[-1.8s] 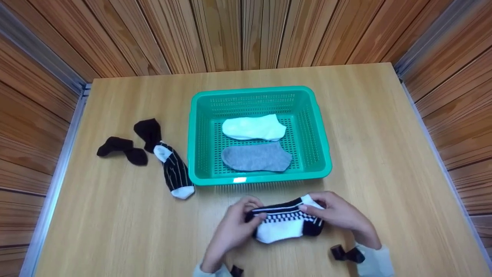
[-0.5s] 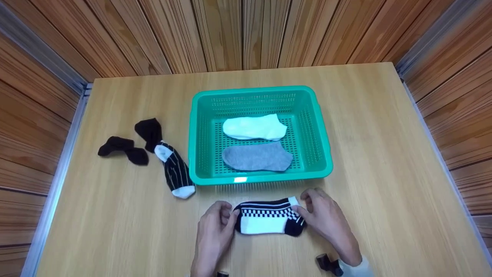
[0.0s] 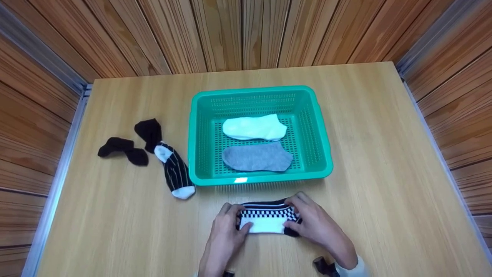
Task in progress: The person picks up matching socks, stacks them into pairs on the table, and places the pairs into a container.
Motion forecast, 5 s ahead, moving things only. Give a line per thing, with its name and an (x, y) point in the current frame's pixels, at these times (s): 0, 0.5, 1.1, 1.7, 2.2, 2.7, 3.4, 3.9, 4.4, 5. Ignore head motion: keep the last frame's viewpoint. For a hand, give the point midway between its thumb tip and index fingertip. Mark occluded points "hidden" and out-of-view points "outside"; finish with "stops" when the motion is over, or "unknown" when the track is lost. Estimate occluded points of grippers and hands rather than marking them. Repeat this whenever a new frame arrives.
black sock with white stripes: (175, 170) (175, 170) (175, 170) (175, 170) (175, 170) (174, 169) (178, 172) (202, 197) (237, 212) (256, 215)
left hand: (252, 216) (249, 218) (237, 213) (196, 186) (161, 159) (161, 146) (159, 160) (176, 187) (214, 209) (235, 211)
right hand: (287, 214) (288, 215) (273, 215) (224, 222) (202, 194) (186, 192) (199, 196) (228, 214) (275, 219) (287, 206)

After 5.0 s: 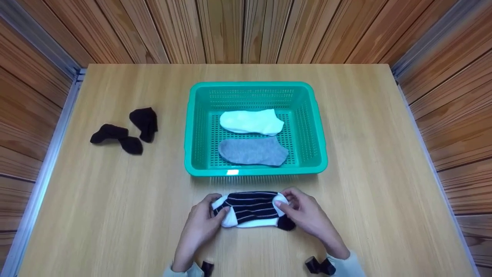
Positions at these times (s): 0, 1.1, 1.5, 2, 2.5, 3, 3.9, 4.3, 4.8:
black sock with white stripes: (251, 207) (259, 212) (260, 210) (259, 211) (261, 207) (260, 210) (261, 213) (262, 217) (266, 205)
left hand: (229, 203) (240, 200) (240, 200) (237, 203) (243, 197) (253, 199) (267, 211) (267, 218) (242, 206)
right hand: (281, 200) (289, 207) (288, 201) (289, 198) (257, 212) (253, 207) (269, 204) (276, 207) (296, 195)

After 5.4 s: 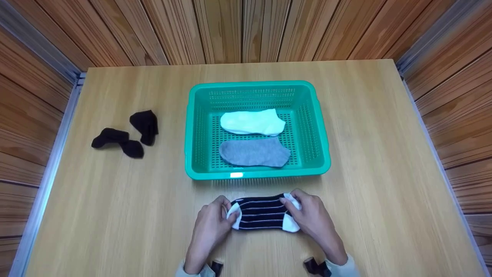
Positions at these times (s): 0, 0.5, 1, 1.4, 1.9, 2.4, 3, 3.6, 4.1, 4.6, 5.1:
black sock with white stripes: (263, 213) (264, 214) (263, 215) (263, 215) (266, 215) (268, 207) (264, 193) (265, 154) (263, 116) (254, 98) (253, 116)
left hand: (239, 213) (240, 215) (240, 212) (243, 209) (244, 214) (246, 200) (240, 184) (241, 147) (238, 109) (229, 98) (230, 111)
right hand: (289, 202) (290, 204) (289, 201) (288, 205) (288, 207) (298, 200) (296, 186) (298, 145) (296, 107) (280, 92) (284, 107)

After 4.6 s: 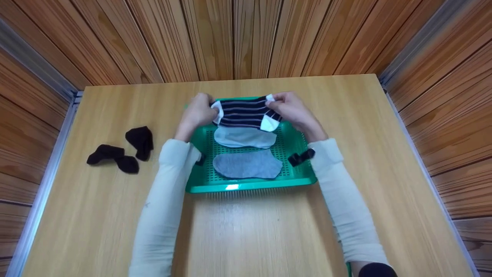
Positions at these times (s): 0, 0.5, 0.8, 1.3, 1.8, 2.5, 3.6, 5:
black sock with white stripes: (245, 113) (245, 129) stops
left hand: (222, 113) (223, 126) (222, 126) (223, 128) (220, 124) (223, 144) (177, 188) (132, 135)
right hand: (270, 107) (275, 120) (276, 124) (277, 124) (274, 121) (267, 150) (195, 218) (152, 162)

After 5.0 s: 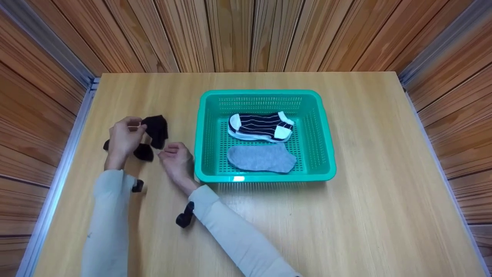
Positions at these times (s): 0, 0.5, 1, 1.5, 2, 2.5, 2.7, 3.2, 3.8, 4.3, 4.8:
plain black sock: (156, 130) (156, 129) (158, 131) (157, 134) (177, 180) (239, 218) (246, 215) (242, 212) (253, 214) (268, 215) (272, 212)
left hand: (148, 122) (153, 120) (158, 127) (158, 134) (176, 179) (235, 218) (240, 215) (236, 209) (239, 204) (242, 214) (244, 209)
right hand: (166, 150) (163, 143) (162, 146) (158, 150) (179, 200) (250, 230) (267, 222) (255, 210) (279, 214) (292, 207) (300, 204)

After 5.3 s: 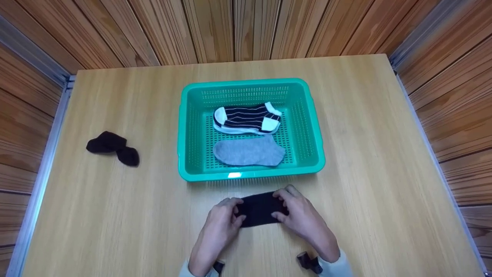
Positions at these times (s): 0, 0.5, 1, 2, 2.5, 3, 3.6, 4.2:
left hand: (246, 211) (245, 210) (245, 211) (200, 195) (166, 178) (140, 159) (117, 140) (118, 153)
right hand: (276, 206) (275, 207) (270, 205) (225, 199) (178, 208) (154, 200) (129, 173) (135, 179)

